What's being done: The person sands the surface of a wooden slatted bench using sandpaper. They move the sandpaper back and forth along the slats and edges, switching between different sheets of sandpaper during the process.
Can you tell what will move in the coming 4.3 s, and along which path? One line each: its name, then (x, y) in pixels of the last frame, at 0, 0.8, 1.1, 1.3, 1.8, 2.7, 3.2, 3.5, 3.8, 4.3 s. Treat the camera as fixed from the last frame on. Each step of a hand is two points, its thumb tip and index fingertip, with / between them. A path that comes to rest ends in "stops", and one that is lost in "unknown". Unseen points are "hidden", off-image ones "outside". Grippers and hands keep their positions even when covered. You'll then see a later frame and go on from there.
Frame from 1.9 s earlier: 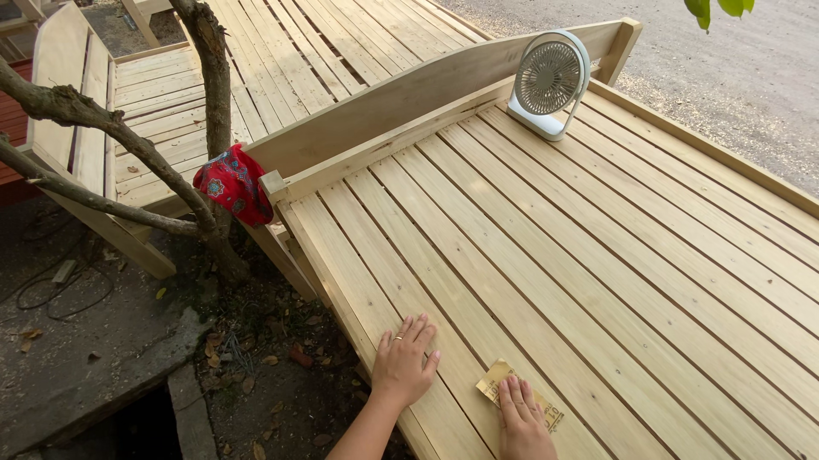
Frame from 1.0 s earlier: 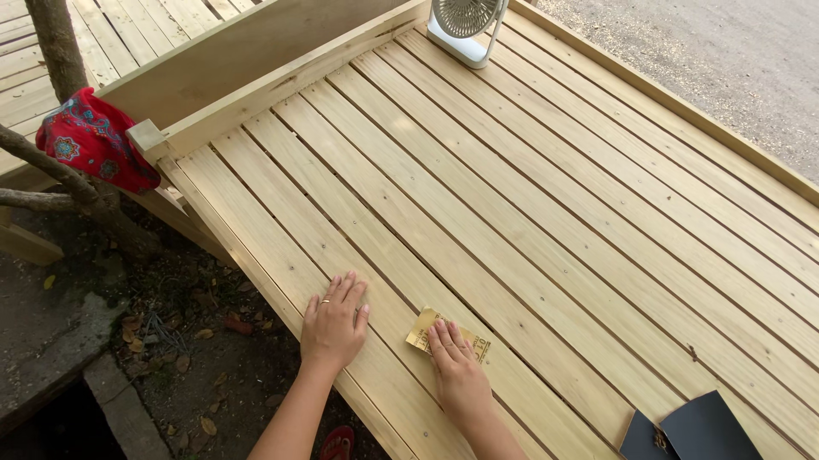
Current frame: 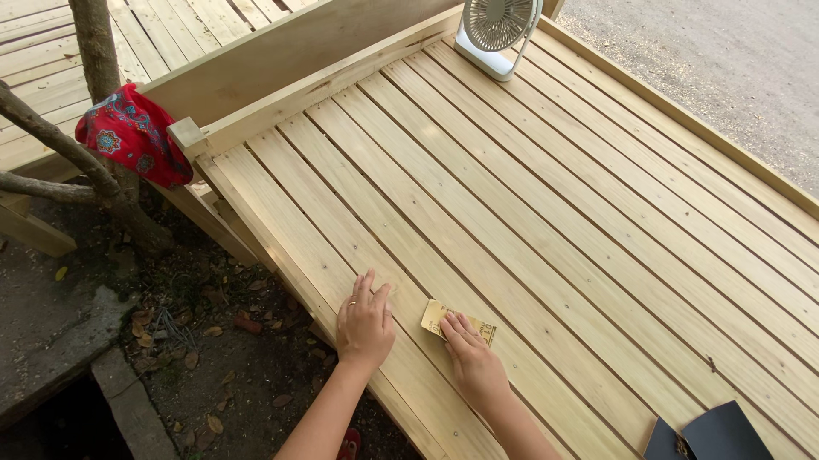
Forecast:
worn sandpaper piece with yellow backing: (458, 326) (454, 271) (455, 276) (449, 285) (430, 285) (448, 285) (444, 294) (442, 295) (440, 285) (423, 290)
left hand: (389, 303)/(387, 280) (414, 277)/(418, 288) (424, 308)/(399, 260) (425, 310)/(399, 261) (417, 267)/(397, 239) (412, 275)/(400, 253) stops
right hand: (447, 342)/(441, 317) (457, 287)/(450, 290) (464, 287)/(464, 285) (456, 293)/(461, 304) (437, 301)/(448, 307) (449, 293)/(459, 307) (448, 304)/(462, 316) (444, 305)/(458, 316) (445, 297)/(457, 310) (430, 301)/(442, 309)

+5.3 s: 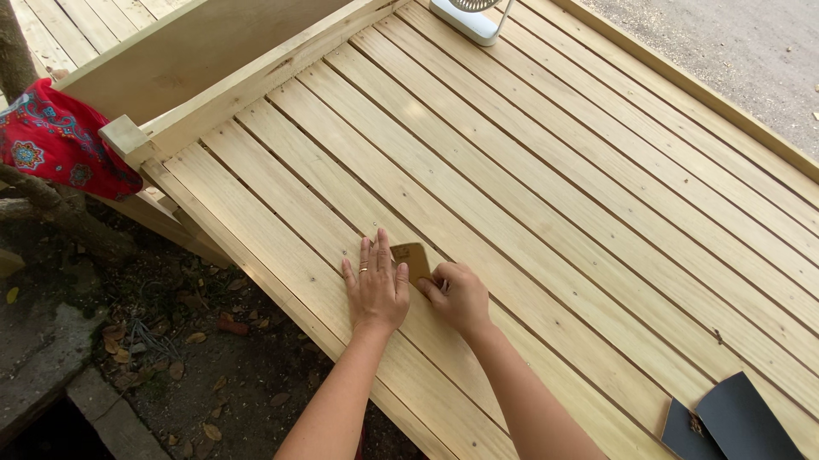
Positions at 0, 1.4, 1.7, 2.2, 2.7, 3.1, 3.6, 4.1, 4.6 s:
worn sandpaper piece with yellow backing: (413, 264) (429, 285) (429, 285) (428, 284) (427, 282) (432, 268) (427, 270) (416, 275) (505, 272)
right hand: (422, 281)/(438, 286) (441, 302)/(453, 304) (441, 299)/(451, 305) (436, 298)/(447, 303) (433, 295)/(445, 301) (439, 276)/(450, 288) (438, 280)/(448, 289) (424, 290)/(437, 295) (507, 277)/(509, 292)

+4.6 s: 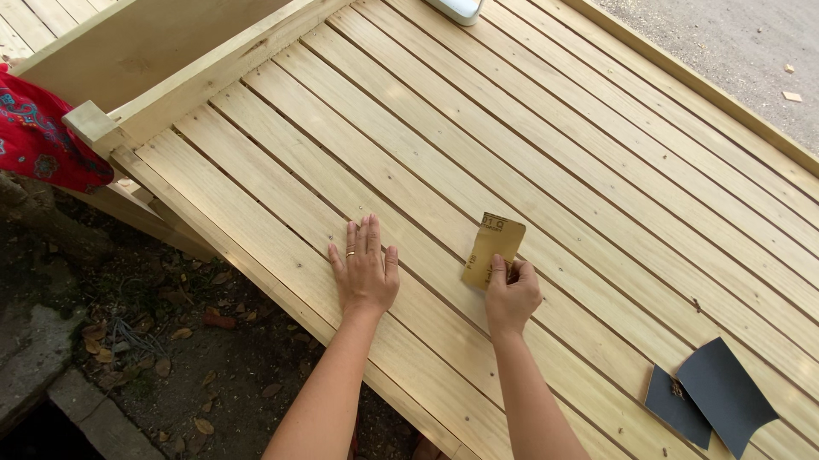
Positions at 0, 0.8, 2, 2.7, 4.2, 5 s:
worn sandpaper piece with yellow backing: (493, 252) (413, 277) (383, 291) (436, 292) (427, 315) (469, 356)
left hand: (398, 240)/(371, 207) (355, 284)/(337, 253) (336, 277)/(319, 250) (348, 276)/(331, 246) (355, 279)/(334, 247) (338, 254)/(311, 217)
right hand: (495, 256)/(498, 271) (408, 294)/(409, 258) (381, 308)/(366, 289) (441, 305)/(436, 284) (417, 352)/(413, 316) (449, 390)/(445, 349)

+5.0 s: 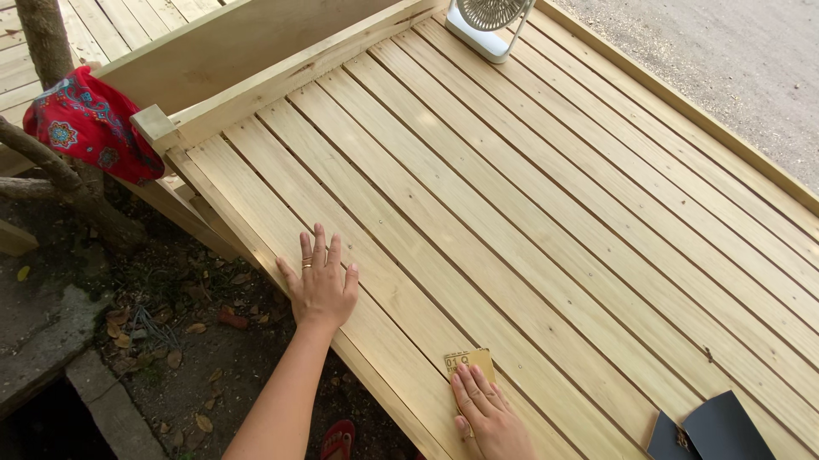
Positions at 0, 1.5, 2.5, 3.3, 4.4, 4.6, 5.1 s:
worn sandpaper piece with yellow backing: (472, 377) (456, 332) (402, 345) outside outside outside outside
left hand: (355, 261)/(334, 224) (336, 261)/(314, 228) (348, 268)/(322, 233) (427, 368)/(424, 322) (590, 435)/(608, 384) outside/(647, 418) (599, 445)/(628, 427)
right hand: (449, 408)/(449, 366) (437, 363)/(438, 325) (398, 380)/(380, 352) outside/(564, 452) outside outside outside

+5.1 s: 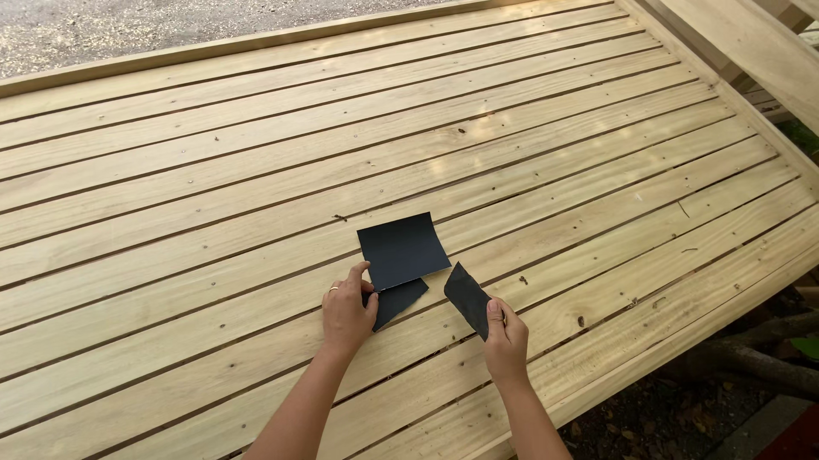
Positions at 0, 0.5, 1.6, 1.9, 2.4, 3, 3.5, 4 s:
worn sandpaper piece with yellow backing: (470, 300) (559, 343) (538, 424) (550, 435) (546, 445) outside (543, 443) (521, 438)
left hand: (374, 295)/(369, 264) (505, 411)/(514, 397) (491, 372)/(493, 327) (474, 429)/(499, 397) (468, 416)/(488, 374) (472, 418)/(492, 380) (473, 429)/(486, 386) (450, 446)/(478, 409)
right hand: (494, 300)/(479, 302) (591, 360)/(564, 359) (574, 449)/(547, 432) outside/(566, 439) outside/(555, 455) outside outside/(561, 455) outside/(530, 446)

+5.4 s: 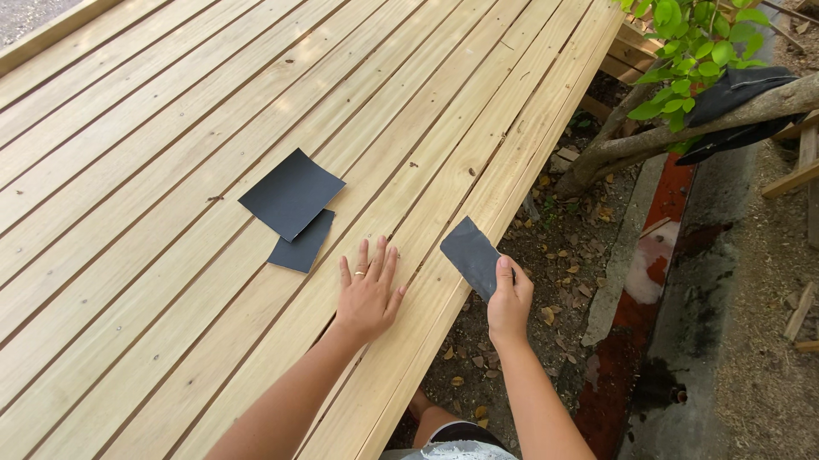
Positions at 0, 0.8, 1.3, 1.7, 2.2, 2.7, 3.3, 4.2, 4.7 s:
worn sandpaper piece with yellow backing: (473, 257) (471, 255) (473, 258) (451, 253) (413, 242) (390, 245) (403, 249) (368, 248) (355, 242)
large black sandpaper sheet: (292, 194) (292, 194) (292, 194) (292, 194) (292, 194) (292, 194) (299, 191) (298, 206) (328, 285)
small black sandpaper piece: (302, 243) (302, 243) (302, 243) (302, 243) (302, 243) (282, 246) (299, 252) (283, 272) (298, 285)
left hand: (407, 292)/(400, 253) (409, 275)/(396, 237) (384, 259)/(381, 241) (399, 259)/(390, 225) (305, 236)/(354, 224) (258, 231)/(249, 233) (316, 224)/(264, 209) (291, 201)/(278, 203) (316, 291)/(297, 285)
right hand: (505, 258)/(486, 260) (504, 253)/(483, 255) (507, 255)/(485, 259) (483, 251)/(463, 255) (447, 236)/(431, 241) (422, 235)/(405, 245) (435, 241)/(417, 253) (395, 233)/(379, 252) (382, 222)/(363, 228)

